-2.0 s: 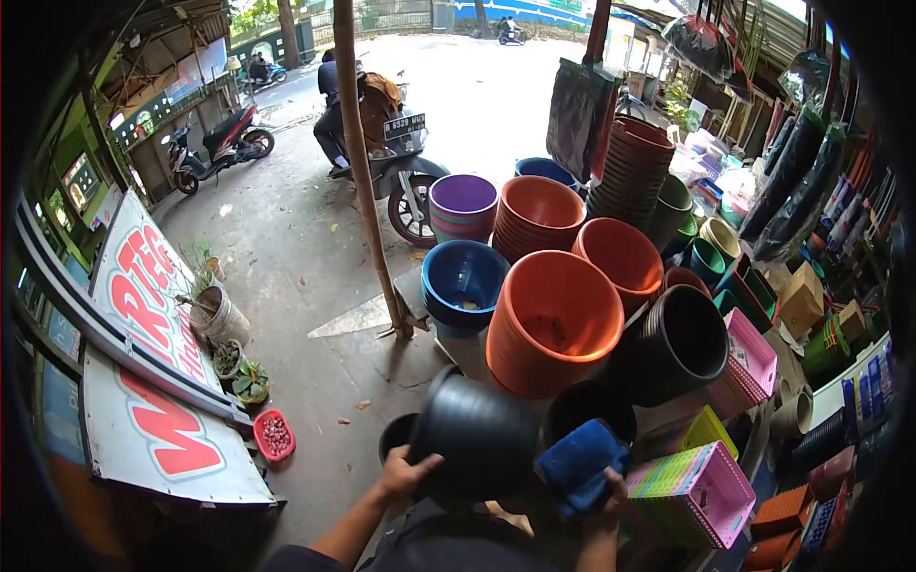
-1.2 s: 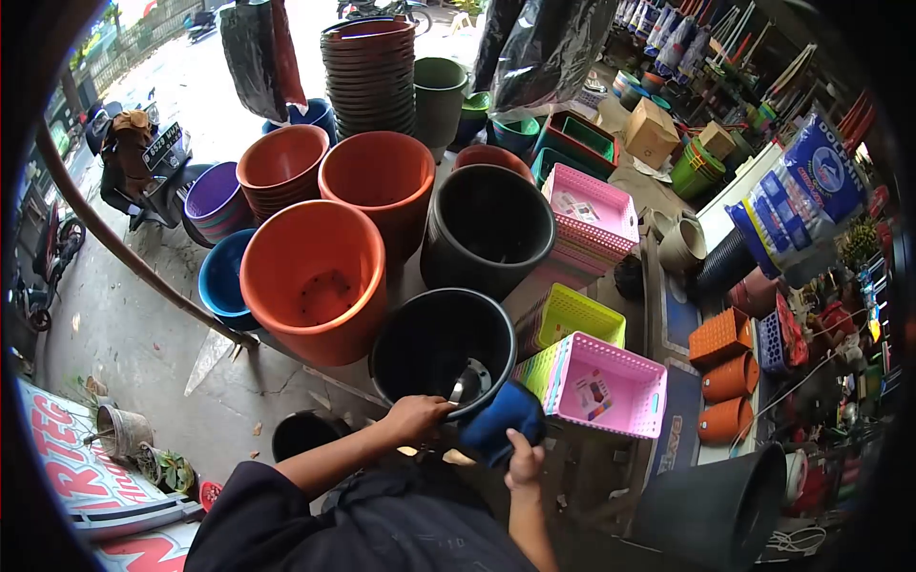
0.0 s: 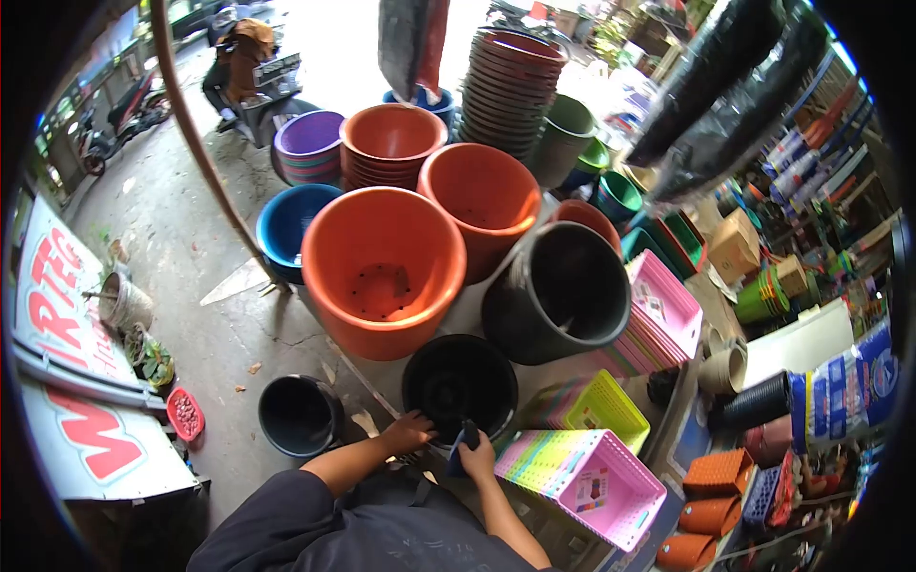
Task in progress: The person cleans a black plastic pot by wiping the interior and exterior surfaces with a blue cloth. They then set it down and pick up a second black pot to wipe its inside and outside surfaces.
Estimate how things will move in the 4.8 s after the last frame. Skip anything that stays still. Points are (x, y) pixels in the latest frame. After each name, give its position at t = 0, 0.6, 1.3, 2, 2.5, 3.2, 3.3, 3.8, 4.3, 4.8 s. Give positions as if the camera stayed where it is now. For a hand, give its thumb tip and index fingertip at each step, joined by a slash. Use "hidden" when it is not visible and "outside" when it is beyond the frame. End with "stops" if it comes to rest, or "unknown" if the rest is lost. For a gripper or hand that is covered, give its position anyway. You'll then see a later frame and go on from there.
black plastic pot: (299, 416) (299, 416) (299, 416) (294, 417) (293, 417) (234, 397) (221, 397) (186, 412) (184, 424) (179, 434)
blue cloth: (464, 446) (353, 441) (321, 412) (317, 399) (319, 396) (264, 359) (250, 355) hidden hidden hidden
left hand: (427, 444)/(436, 437) (306, 478)/(306, 468) (264, 462)/(264, 460) (272, 437)/(265, 437) (269, 435)/(262, 436) (216, 424)/(210, 407) (206, 427)/(198, 410) (176, 453)/(159, 420) (180, 468)/(165, 451) (175, 480)/(159, 461)
right hand: (461, 443)/(474, 430) (356, 442)/(360, 430) (321, 415)/(327, 404) (321, 394)/(325, 385) (320, 400)/(324, 391) (269, 364)/(268, 347) (252, 367)/(254, 349) (217, 443)/(214, 425) (217, 417)/(222, 411) (230, 412)/(226, 403)

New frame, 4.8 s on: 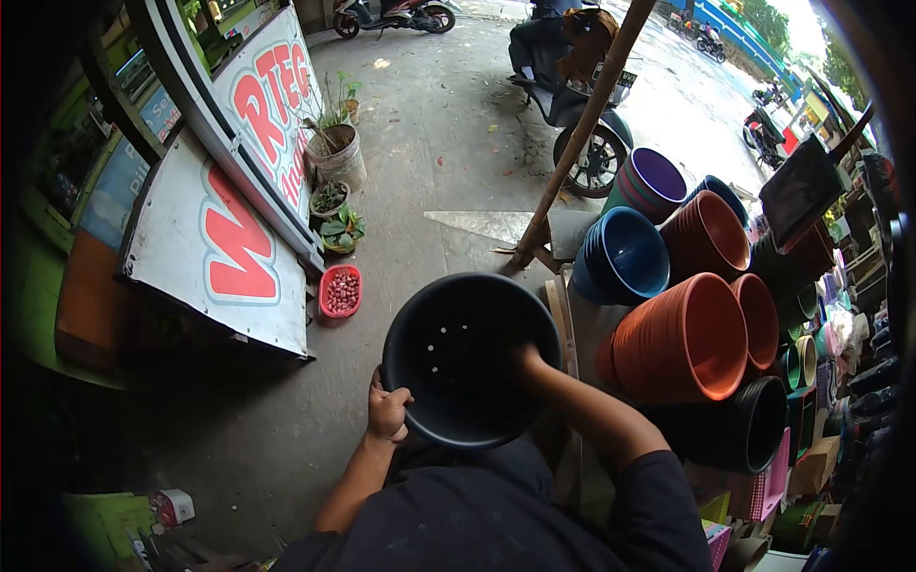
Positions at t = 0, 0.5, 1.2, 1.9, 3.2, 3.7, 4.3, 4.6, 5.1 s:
black plastic pot: (471, 360) (489, 359) (468, 351) (492, 356) (488, 353) (451, 354) (461, 327) (437, 323) (423, 324)
blue cloth: hidden hidden hidden hidden (420, 339) (601, 302) (452, 399) (491, 384) (504, 362)
left hand: (409, 395)/(404, 366) (426, 387)/(420, 363) (390, 359)/(397, 345) (422, 372)/(425, 359) (390, 370)/(412, 352) (378, 358)/(396, 354) (408, 358)/(405, 335) (371, 340)/(362, 307) (358, 352)/(359, 294)
right hand: (504, 361)/(497, 349) (419, 353)/(412, 362) (469, 417)/(483, 417) (438, 405)/(431, 398) (415, 343)/(407, 353) (612, 330)/(600, 320) (435, 418)/(431, 374) (470, 410)/(458, 392) (483, 401)/(466, 382)

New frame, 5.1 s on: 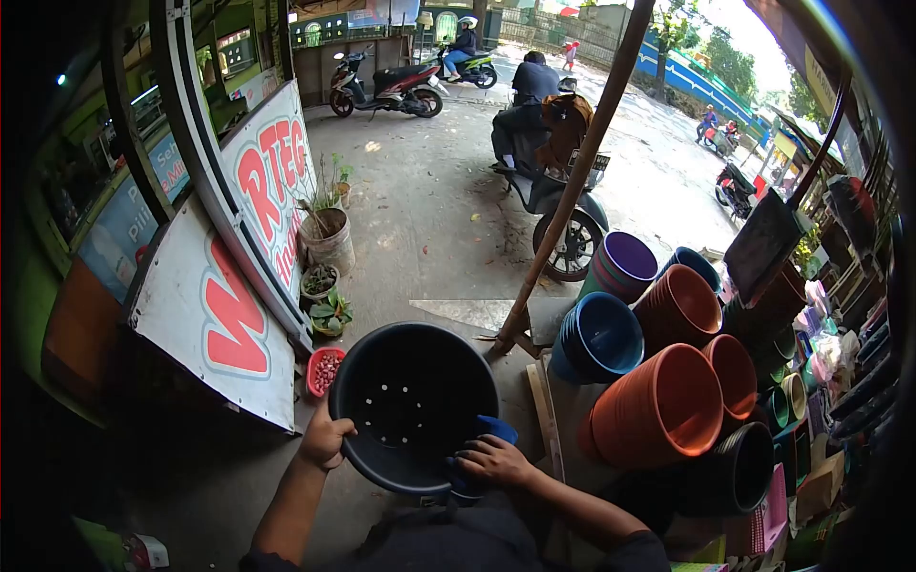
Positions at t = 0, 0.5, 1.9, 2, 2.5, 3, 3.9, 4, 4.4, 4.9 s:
black plastic pot: (414, 408) (429, 400) (452, 428) (458, 435) (463, 432) (485, 433) (496, 394) (507, 410) (552, 460) (594, 444)
blue cloth: (487, 440) (487, 436) (537, 419) (546, 409) (558, 421) (494, 420) (503, 427) (513, 424) (614, 419) (661, 448)
left hand: (356, 429)/(357, 379) (379, 430)/(378, 373) (407, 469)/(422, 470) (402, 467)/(419, 463) (408, 430)/(415, 423) (426, 438)/(444, 448) (429, 387)/(479, 385) (449, 395)/(494, 406) (528, 454)/(526, 443) (606, 472)/(601, 458)
right hand: (468, 475)/(453, 458) (474, 469)/(462, 450) (528, 447)/(518, 434) (542, 422)/(544, 408) (542, 440)/(549, 424) (457, 474)/(456, 434) (468, 470)/(493, 430) (473, 477)/(481, 431) (629, 422)/(601, 420) (621, 476)/(656, 445)

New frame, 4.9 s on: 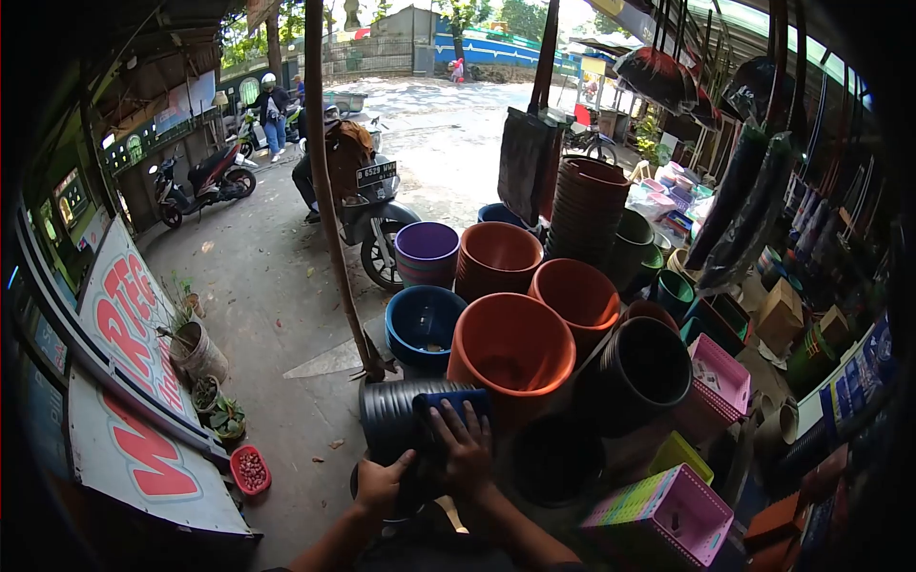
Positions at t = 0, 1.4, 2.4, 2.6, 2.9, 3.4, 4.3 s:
black plastic pot: (419, 429) (558, 461) stops
blue cloth: (452, 410) (638, 479) (590, 494) (595, 487) (548, 494) (416, 479) (328, 453)
left hand: (411, 453)/(406, 441) (539, 523)/(560, 507) (528, 498)/(536, 497) (526, 503)/(543, 494) (508, 505)/(502, 482) (412, 494)/(407, 478) (303, 445)/(334, 442)
right hand: (423, 452)/(443, 410) (625, 492)/(633, 476) (572, 498)/(601, 486) (583, 492)/(607, 486) (557, 497)/(554, 493) (409, 492)/(422, 467) (336, 496)/(330, 445)

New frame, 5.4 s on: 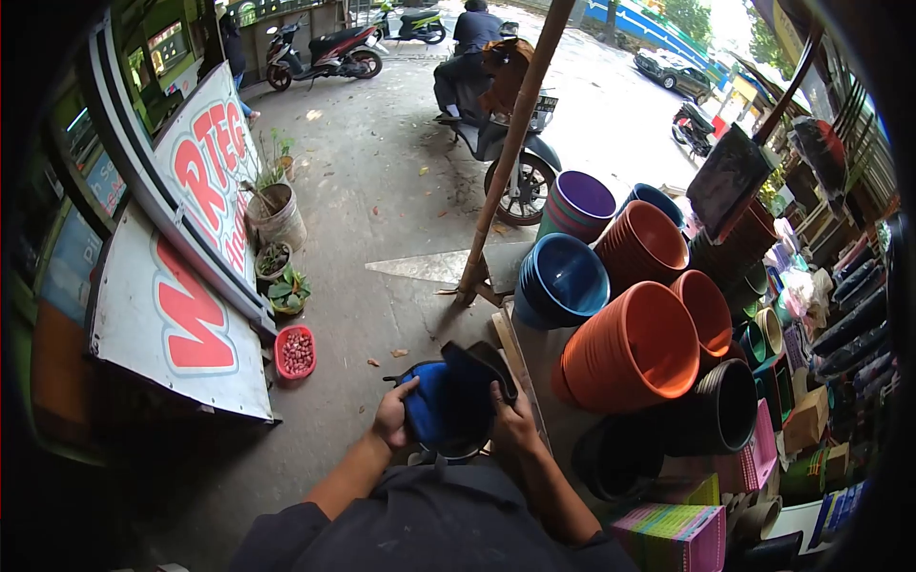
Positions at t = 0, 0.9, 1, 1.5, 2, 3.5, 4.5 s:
blue cloth: (452, 402) (441, 405) (443, 410) (447, 430) (428, 417) (485, 428) (496, 434)
left hand: (416, 378)/(447, 380) (418, 390)/(449, 397) (415, 392)/(447, 397) (426, 409)/(450, 423) (415, 403)/(443, 402) (414, 436)/(405, 428) (424, 430)/(420, 405)
right hand: (485, 389)/(486, 361) (433, 435)/(443, 400) (437, 432)/(443, 399) (451, 411)/(455, 399) (431, 431)/(442, 385) (492, 420)/(498, 414) (507, 425)/(506, 422)

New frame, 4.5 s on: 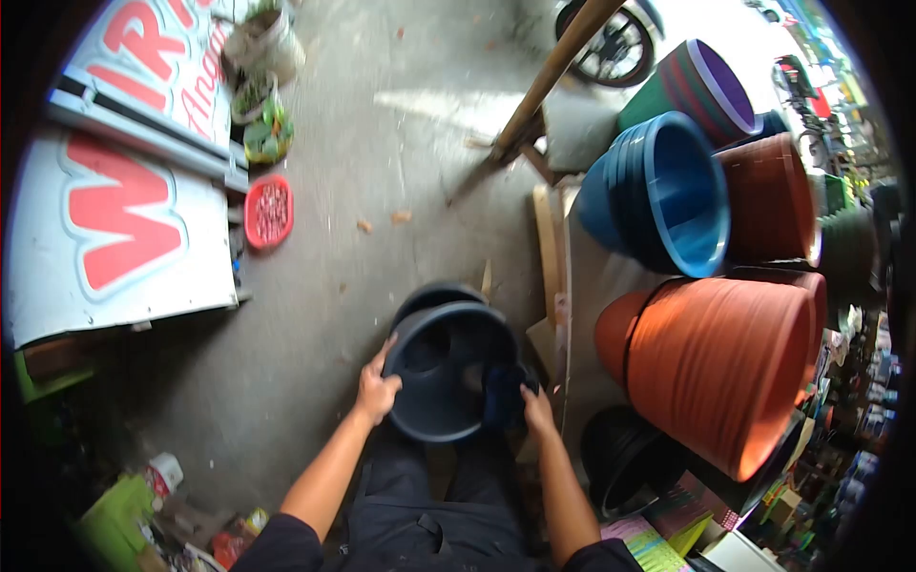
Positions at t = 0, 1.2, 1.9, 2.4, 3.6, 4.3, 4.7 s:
black plastic pot: (449, 372) outside outside outside outside outside outside
left hand: (397, 384)/(397, 340) outside outside outside outside outside outside
right hand: (521, 387)/(521, 376) (475, 484)/(485, 476) (502, 570)/(499, 557) (531, 510)/(536, 487) (685, 556)/(660, 524) (622, 529)/(637, 504) outside/(555, 551)

